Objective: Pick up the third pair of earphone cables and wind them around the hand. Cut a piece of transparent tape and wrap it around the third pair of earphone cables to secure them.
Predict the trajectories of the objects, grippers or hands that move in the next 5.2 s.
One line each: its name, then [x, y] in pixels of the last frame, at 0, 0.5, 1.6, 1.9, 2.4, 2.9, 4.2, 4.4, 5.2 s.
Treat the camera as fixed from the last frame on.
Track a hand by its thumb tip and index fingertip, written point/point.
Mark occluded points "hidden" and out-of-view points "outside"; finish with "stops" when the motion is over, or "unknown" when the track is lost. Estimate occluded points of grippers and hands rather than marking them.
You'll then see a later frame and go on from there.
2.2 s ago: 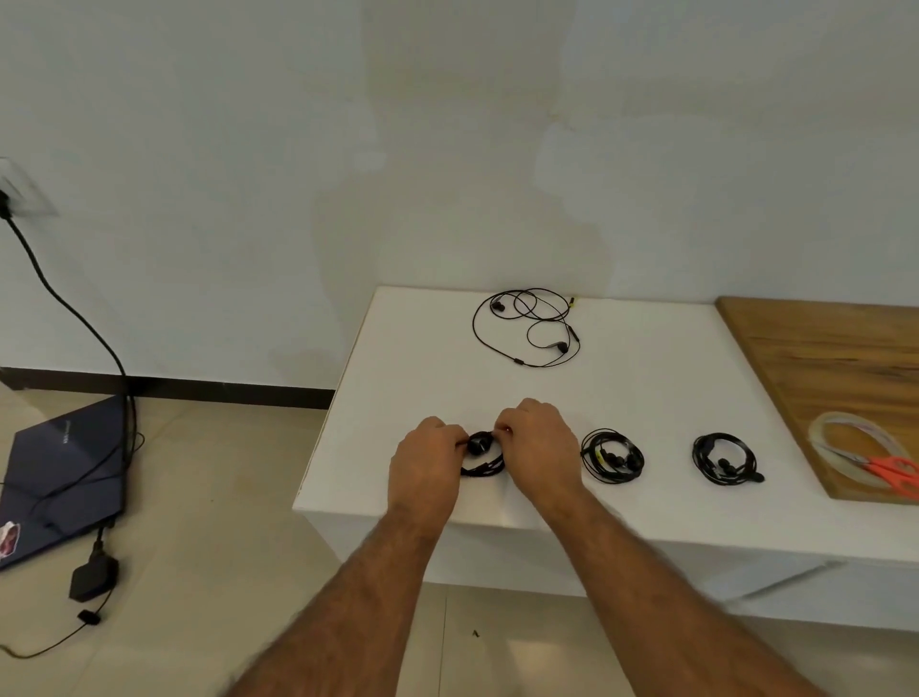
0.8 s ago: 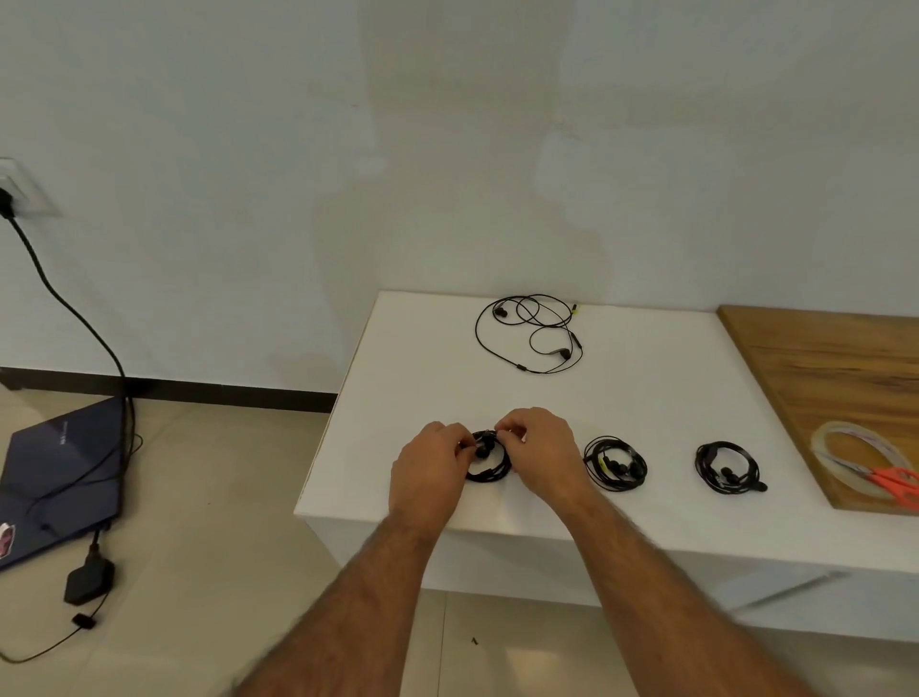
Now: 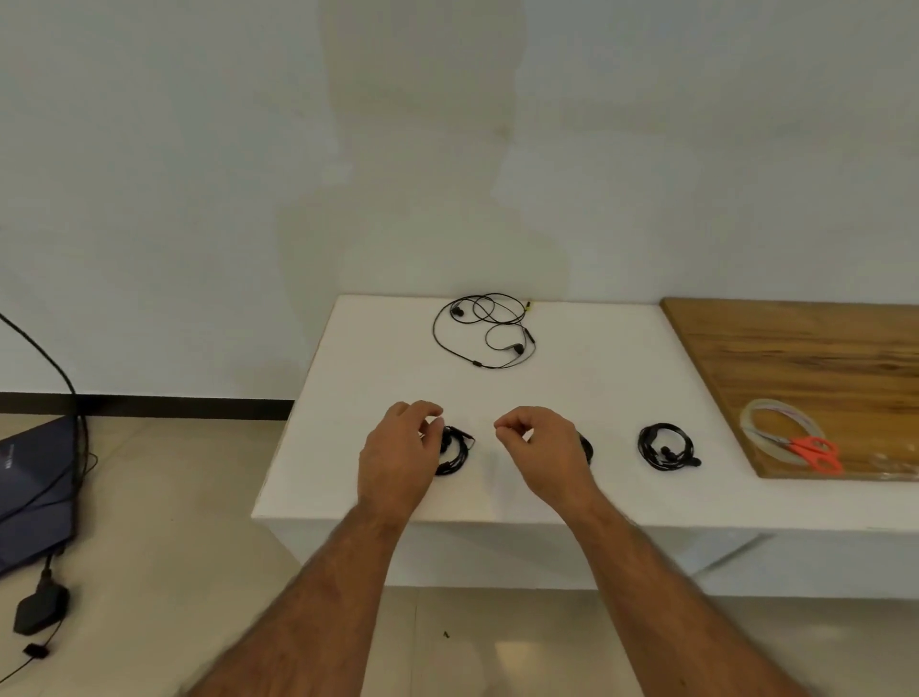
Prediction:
orange-handled scissors: [804, 450] hidden [808, 448] [807, 454] [820, 482] [852, 446] [798, 428] [831, 427] [796, 499]
left hand: [435, 414]/[437, 405] [586, 422]/[585, 418] [757, 448]/[749, 444] [762, 443]/[753, 439] [752, 463]/[781, 457] [752, 454]/[761, 452] [723, 439]/[755, 461] [722, 440]/[753, 457] [740, 464]/[755, 468]
right hand: [502, 426]/[496, 428] [761, 410]/[747, 400] [810, 457]/[800, 439] [812, 470]/[799, 441] [804, 505]/[793, 481] [823, 466]/[822, 435] [773, 446]/[790, 426] [798, 446]/[808, 427] [771, 487]/[750, 504]

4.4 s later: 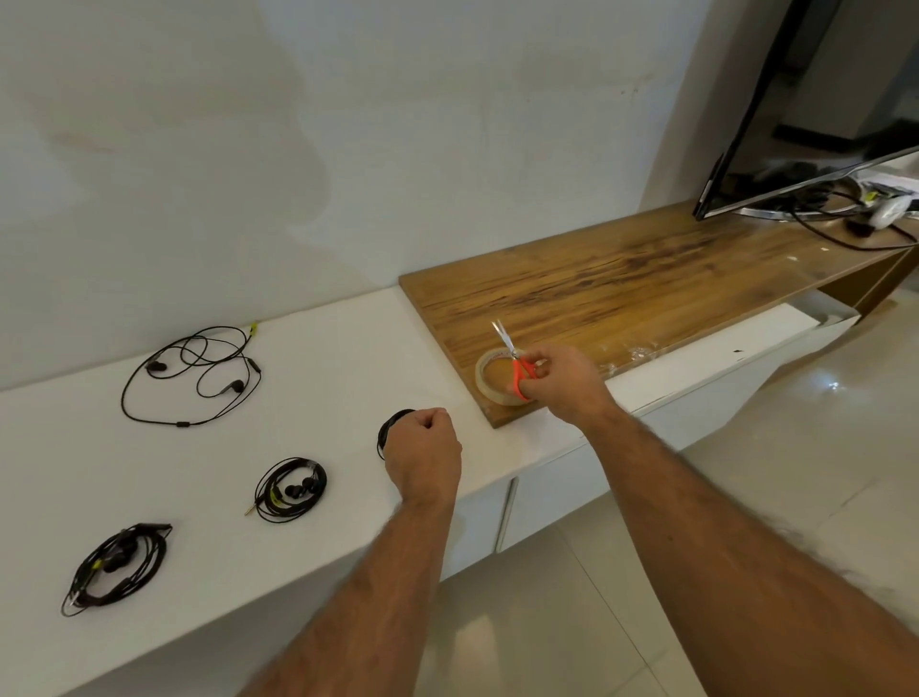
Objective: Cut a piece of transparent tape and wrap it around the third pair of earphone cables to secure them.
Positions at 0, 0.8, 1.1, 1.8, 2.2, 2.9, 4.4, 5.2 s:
orange-handled scissors: [517, 364] [496, 447] [499, 442] [522, 414] [522, 396] [506, 380] [493, 399] [493, 399]
piece of transparent tape: hidden hidden hidden [468, 399] [456, 402] [432, 396] [144, 493] [195, 475]
left hand: [436, 412]/[454, 422] [456, 429]/[463, 430] [452, 428]/[459, 428] [452, 396]/[459, 391] [446, 400]/[452, 395] [422, 395]/[429, 393] [115, 491]/[124, 493] [39, 558]/[31, 559]
right hand: [509, 388]/[515, 365] [484, 441]/[483, 461] [486, 444]/[484, 458] [516, 425]/[522, 427] [530, 405]/[528, 397] [527, 378]/[524, 377] [168, 495]/[162, 495] [202, 469]/[191, 485]

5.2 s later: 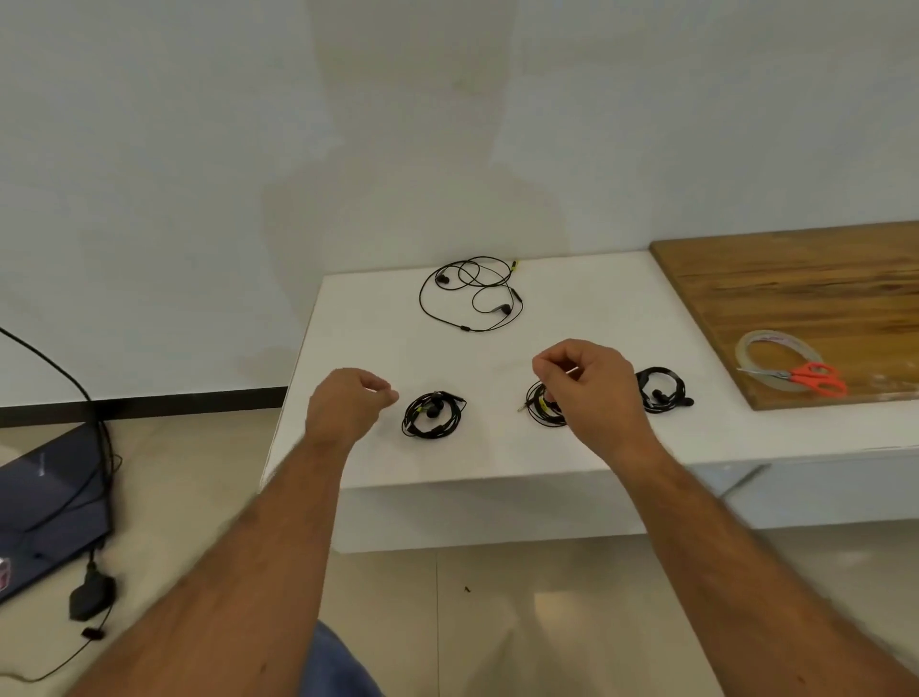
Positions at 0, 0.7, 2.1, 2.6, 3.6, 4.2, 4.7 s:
coiled black earphones: [432, 414] [437, 415] [544, 430] [552, 402] [544, 429] [530, 424] [523, 414]
piece of transparent tape: [536, 364] [544, 387] [534, 400] [543, 380] [529, 401] hidden hidden
left hand: [397, 392]/[390, 391] [421, 420]/[413, 411] [529, 402]/[534, 398] [522, 384]/[545, 391] [527, 401]/[535, 417] [515, 398]/[517, 417] [507, 388]/[512, 404]
right hand: [540, 361]/[533, 370] [550, 382]/[544, 392] [537, 402]/[542, 371] [553, 372]/[561, 350] [531, 402]/[532, 371] [550, 375]/[548, 360] [561, 373]/[569, 377]

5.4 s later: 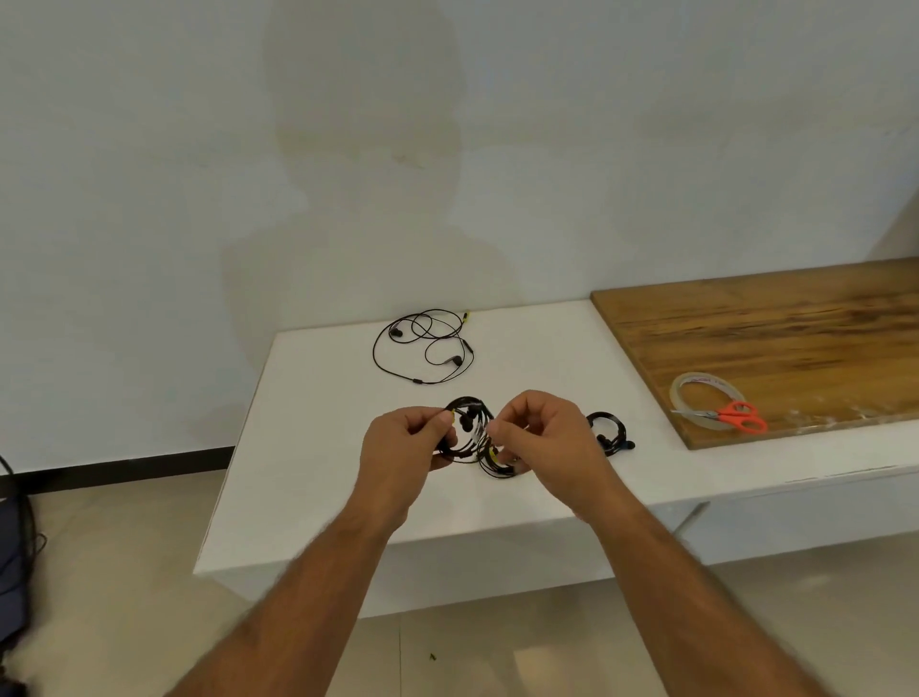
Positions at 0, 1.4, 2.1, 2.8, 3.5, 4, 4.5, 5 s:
coiled black earphones: [465, 430] [490, 466] [488, 469] [488, 506] [509, 508] [522, 496] [507, 478] [500, 483]
left hand: [443, 414]/[456, 424] [474, 429]/[483, 451] [475, 439]/[482, 448] [487, 462]/[492, 478] [524, 468]/[525, 462] [530, 471]/[533, 457] [509, 454]/[514, 445] [504, 456]/[509, 452]
right hand: [490, 425]/[497, 430] [488, 434]/[496, 435] [485, 442]/[495, 439] [502, 450]/[497, 460] [516, 469]/[513, 477] [521, 468]/[539, 457] [525, 443]/[513, 435] [512, 456]/[500, 468]

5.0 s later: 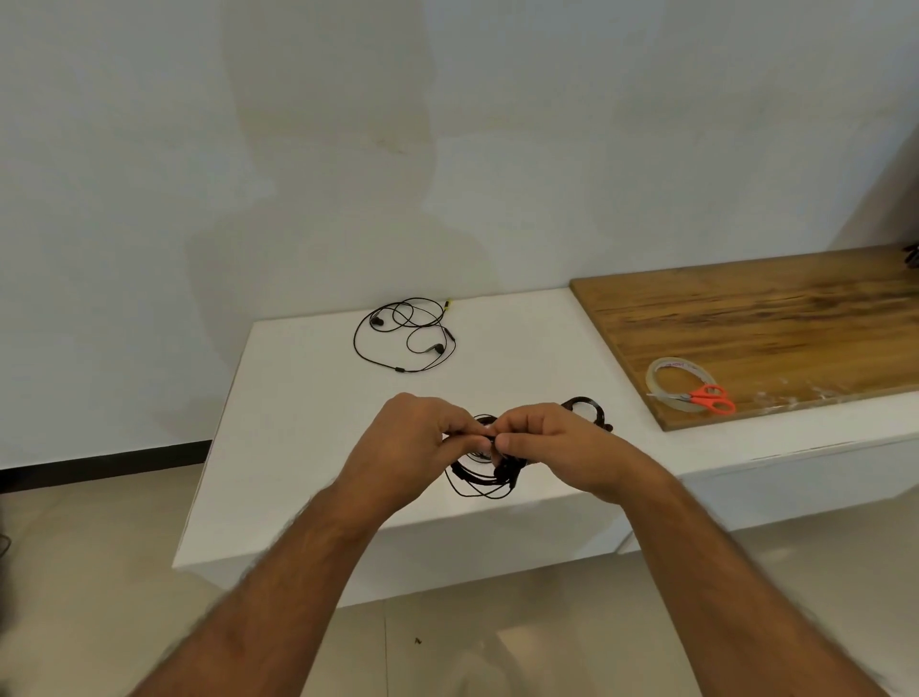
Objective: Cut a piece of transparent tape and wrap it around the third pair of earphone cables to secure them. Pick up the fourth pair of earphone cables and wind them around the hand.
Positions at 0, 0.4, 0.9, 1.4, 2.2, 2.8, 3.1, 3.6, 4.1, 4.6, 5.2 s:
coiled black earphones: [484, 466] [483, 479] [481, 472] [473, 464] [467, 495] [423, 487] [385, 469] [362, 470] stops
black earphones with yellow tag: [405, 333] [405, 333] [405, 333] [405, 333] [405, 333] [405, 333] [405, 333] [405, 333] [405, 333] [409, 346] [418, 55]
left hand: [488, 439]/[493, 435] [476, 437]/[478, 447] [469, 429]/[472, 439] [458, 428]/[464, 437] [467, 457]/[468, 465] [429, 451]/[425, 458] [379, 441]/[379, 450] [363, 442]/[356, 437] [389, 391]/[383, 375] [377, 380]/[376, 371] [348, 260]/[300, 212]
right hand: [495, 440]/[484, 451] [490, 440]/[484, 459] [486, 433]/[462, 411] [470, 441]/[475, 439] [478, 467]/[481, 455] [473, 434]/[476, 432] [489, 422]/[488, 431] [464, 436]/[465, 444] [415, 373]/[411, 341] [420, 369]/[419, 367] outside

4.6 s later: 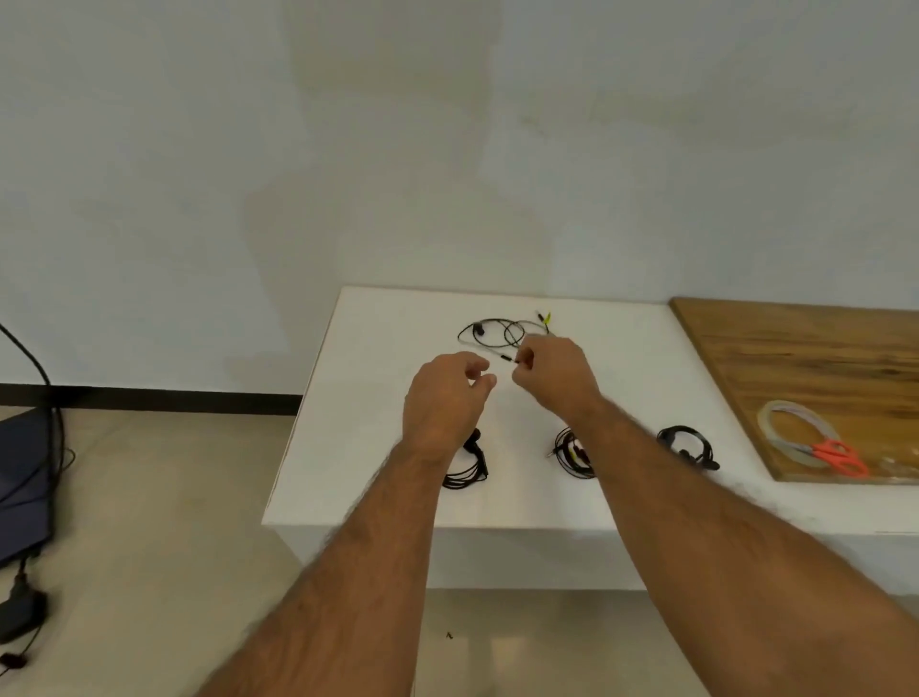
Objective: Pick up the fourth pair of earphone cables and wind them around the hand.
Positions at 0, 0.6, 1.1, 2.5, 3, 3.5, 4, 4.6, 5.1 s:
black earphones with yellow tag: [507, 339] [801, 6] hidden outside outside outside outside outside outside
left hand: [491, 372]/[486, 361] [629, 248]/[555, 182] unknown
right hand: [523, 366]/[520, 364] outside unknown

